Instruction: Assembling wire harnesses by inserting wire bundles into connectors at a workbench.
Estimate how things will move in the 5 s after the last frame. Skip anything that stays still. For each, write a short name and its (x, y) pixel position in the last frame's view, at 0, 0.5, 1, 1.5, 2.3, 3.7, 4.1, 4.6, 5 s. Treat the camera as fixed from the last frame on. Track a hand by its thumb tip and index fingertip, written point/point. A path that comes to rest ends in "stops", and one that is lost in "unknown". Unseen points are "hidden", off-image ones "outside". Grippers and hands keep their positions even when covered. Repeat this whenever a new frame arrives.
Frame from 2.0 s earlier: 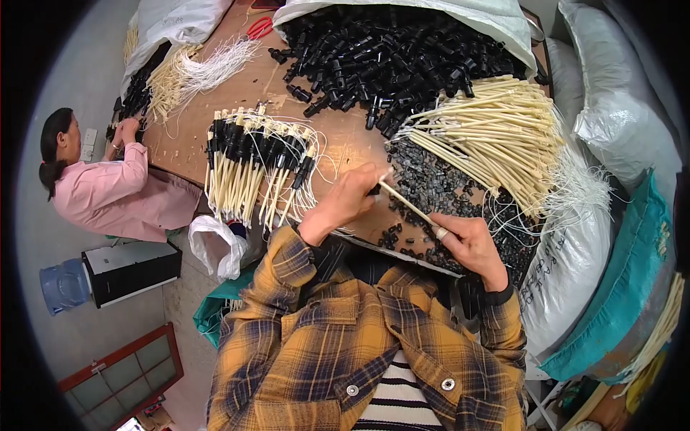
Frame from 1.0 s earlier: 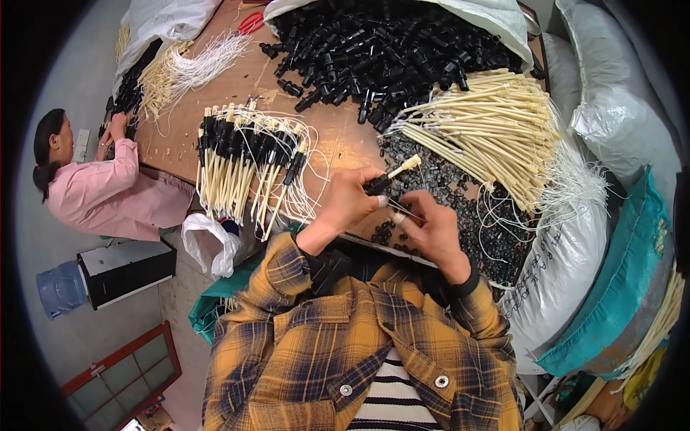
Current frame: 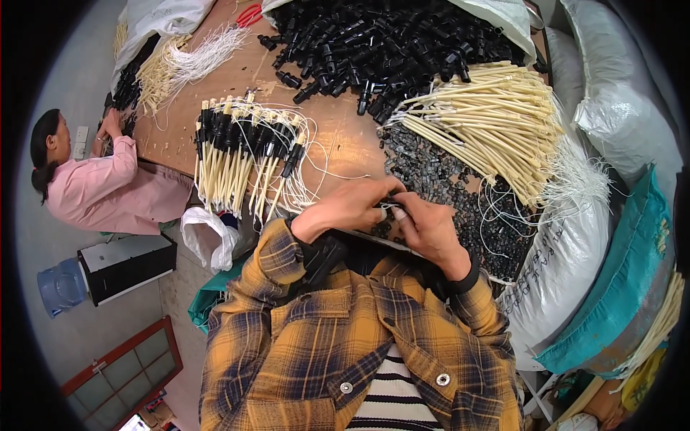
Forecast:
cream plastic rod with white wire: (377, 205) (393, 211) (387, 206) (366, 194) (369, 187) hidden hidden hidden hidden
black plastic connector: (395, 201) (403, 207) (409, 207) (409, 204) (408, 197) hidden hidden hidden hidden
cream plastic rod with white wire: hidden hidden hidden hidden hidden (439, 146) (425, 145) (404, 186) (348, 161)
black plastic connector: hidden hidden hidden hidden hidden (360, 110) (342, 132) (365, 171) (348, 164)
left hand: (379, 213)/(402, 189) (393, 185)/(403, 182) (356, 153)/(361, 139) (413, 205)/(430, 196) (403, 202)/(417, 184) (360, 118)/(367, 103) (339, 139)/(342, 119) (357, 155)/(378, 160) (351, 171)/(354, 169)
right hand: (398, 210)/(396, 198) (412, 205)/(409, 195) (421, 198)/(417, 198) (420, 196)/(409, 185) (437, 198)/(429, 187) (470, 174)/(470, 168) (451, 181)/(449, 167) (429, 197)/(430, 166) (473, 208)/(473, 202)

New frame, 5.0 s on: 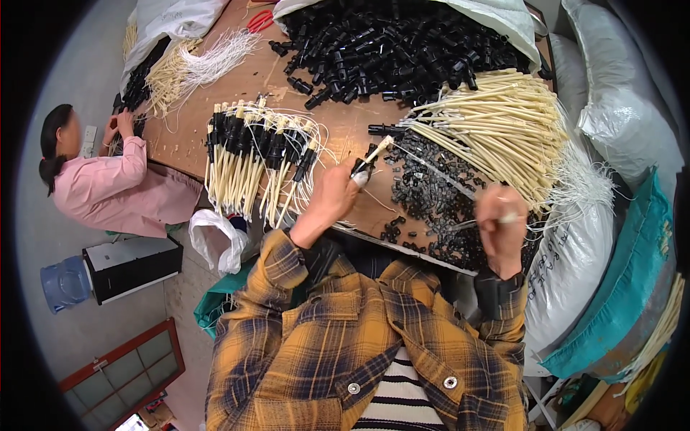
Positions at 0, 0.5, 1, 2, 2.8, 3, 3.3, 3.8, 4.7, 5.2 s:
cream plastic rod with white wire: (361, 166) (381, 184) (385, 202) (395, 209) (400, 196) (401, 193) (398, 197) (387, 195) (291, 173) hidden
black plastic connector: (360, 169) (385, 183) (401, 202) (414, 209) (416, 201) (414, 198) (411, 200) (422, 201) (297, 154) hidden
black plastic connector: (371, 153) (371, 153) (371, 153) (376, 142) (364, 129) (364, 129) (364, 129) (364, 129) (364, 129) (368, 139)
left hand: (363, 177)/(366, 175) (378, 192)/(391, 176) (386, 209)/(404, 193) (381, 172)/(386, 165) (406, 194)/(413, 184) (407, 194)/(413, 180) (400, 191)/(408, 185) (406, 208)/(424, 191) (302, 154)/(290, 137) (363, 145)/(361, 136)
right hand: (481, 211)/(481, 206) (414, 202)/(415, 195) (409, 205)/(407, 195) (420, 205)/(420, 200) (425, 195)/(427, 192) (422, 198)/(423, 191) (414, 203)/(417, 195) (445, 205)/(437, 189) (411, 207)/(416, 196) (475, 173)/(480, 169)

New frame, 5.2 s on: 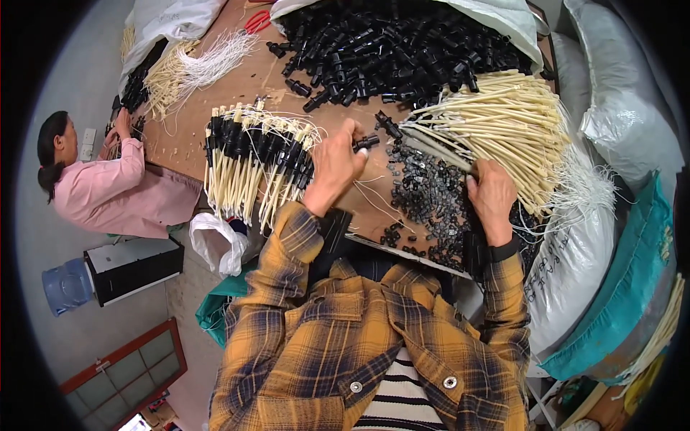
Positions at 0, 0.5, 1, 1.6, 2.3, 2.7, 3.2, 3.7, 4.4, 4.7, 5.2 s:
cream plastic rod with white wire: (442, 151) (415, 189) (340, 176) (376, 191) (391, 209) (383, 231) (384, 225) (380, 222) (380, 220) (385, 219) (407, 198)
black plastic connector: (364, 143) (361, 166) (340, 175) (381, 191) (396, 209) (391, 231) (389, 226) (387, 222) (397, 216) (401, 213) (420, 195)
left hand: (359, 149)/(357, 139) (365, 171)/(369, 153) (356, 182)/(357, 177) (364, 197)/(385, 181) (381, 209)/(386, 202) (380, 197)/(386, 192) (379, 225)/(391, 211) (378, 212)/(385, 202) (375, 219)/(381, 213) (379, 166)/(381, 160) (407, 175)/(417, 162)
right hand: (474, 176)/(479, 171) (445, 211)/(442, 202) (465, 225)/(468, 221) (411, 203)/(411, 195) (399, 215)/(398, 206) (398, 218)/(395, 211) (399, 217)/(397, 211) (399, 218)/(395, 212) (394, 217)/(391, 212) (412, 207)/(409, 201) (428, 193)/(425, 192)

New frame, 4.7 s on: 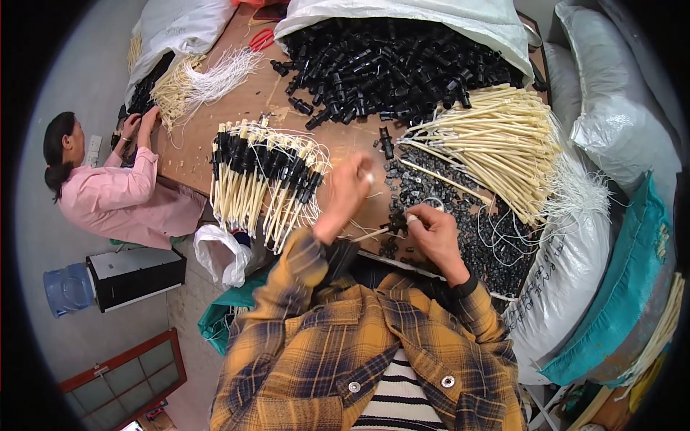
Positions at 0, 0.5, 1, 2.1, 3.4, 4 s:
cream plastic rod with white wire: (383, 231) (404, 210) (400, 208) (358, 214) hidden hidden
black plastic connector: (398, 225) (415, 208) (412, 210) (407, 212) hidden hidden
cream plastic rod with white wire: (446, 180) (446, 180) (446, 180) (446, 180) (411, 187) (351, 179)
black plastic connector: (386, 142) (386, 142) (386, 142) (386, 142) (372, 171) (352, 178)
left hand: (377, 181)/(378, 174) (403, 188)/(412, 176) (403, 209)/(409, 196) (393, 219)/(403, 205) (378, 178)/(380, 171) (363, 190)/(367, 183)
right hand: (409, 219)/(405, 214) (425, 205)/(422, 204) (419, 207)/(419, 203) (410, 218)/(414, 209) (440, 210)/(436, 195) (460, 210)/(464, 218)

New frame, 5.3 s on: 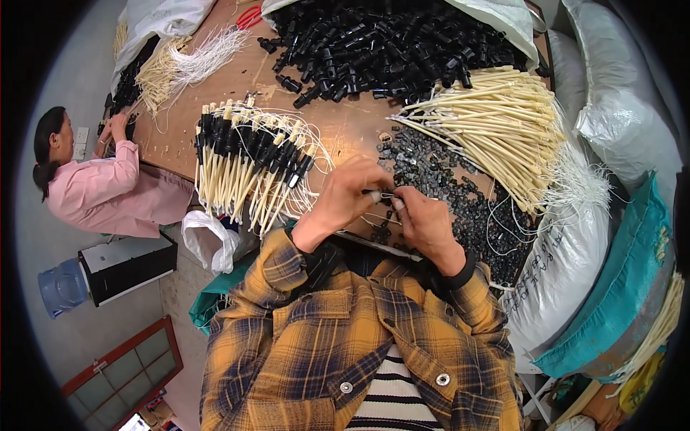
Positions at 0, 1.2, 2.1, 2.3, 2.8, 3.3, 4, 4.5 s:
cream plastic rod with white wire: (379, 195) (385, 212) (392, 194) (400, 191) (391, 192) (366, 191) (229, 165) hidden
black plastic connector: (386, 196) (394, 213) (408, 195) (413, 191) (401, 194) (390, 198) hidden hidden
left hand: (371, 196)/(386, 184) (385, 204)/(389, 201) (378, 179)/(388, 167) (398, 192)/(411, 182) (384, 187)/(387, 182) (382, 206)/(401, 185) (266, 148)/(257, 127) (328, 118)/(339, 102)
right hand: (396, 202)/(395, 192) (399, 208)/(397, 195) (419, 191)/(418, 192) (419, 187)/(420, 184) (406, 199)/(412, 193) (415, 215)/(405, 199) (389, 194)/(394, 185) (481, 175)/(484, 171)

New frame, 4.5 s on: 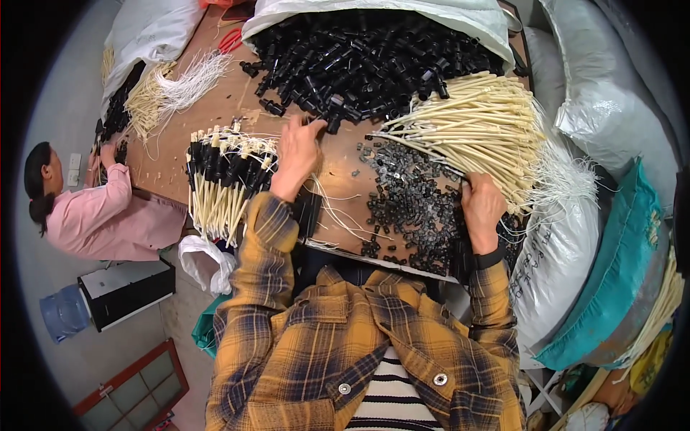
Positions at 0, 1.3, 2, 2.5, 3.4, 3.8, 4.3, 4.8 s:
cream plastic rod with white wire: (429, 157) (422, 238) (385, 202) (363, 218) (356, 205) (361, 215) (358, 219) (367, 226)
black plastic connector: (315, 125) (339, 177) (341, 192) (390, 217) (362, 205) (370, 215) (372, 217) (378, 225)
left hand: (310, 140)/(320, 123) (343, 186)/(343, 169) (341, 204)/(353, 187) (365, 221)/(388, 208) (346, 215)/(361, 196) (352, 221)/(370, 199) (356, 224)/(375, 200) (368, 217)/(371, 214)
right hand: (464, 182)/(466, 178) (446, 206)/(443, 197) (414, 221)/(407, 206) (404, 213)/(405, 198) (387, 213)/(385, 204) (382, 220)/(381, 212) stops

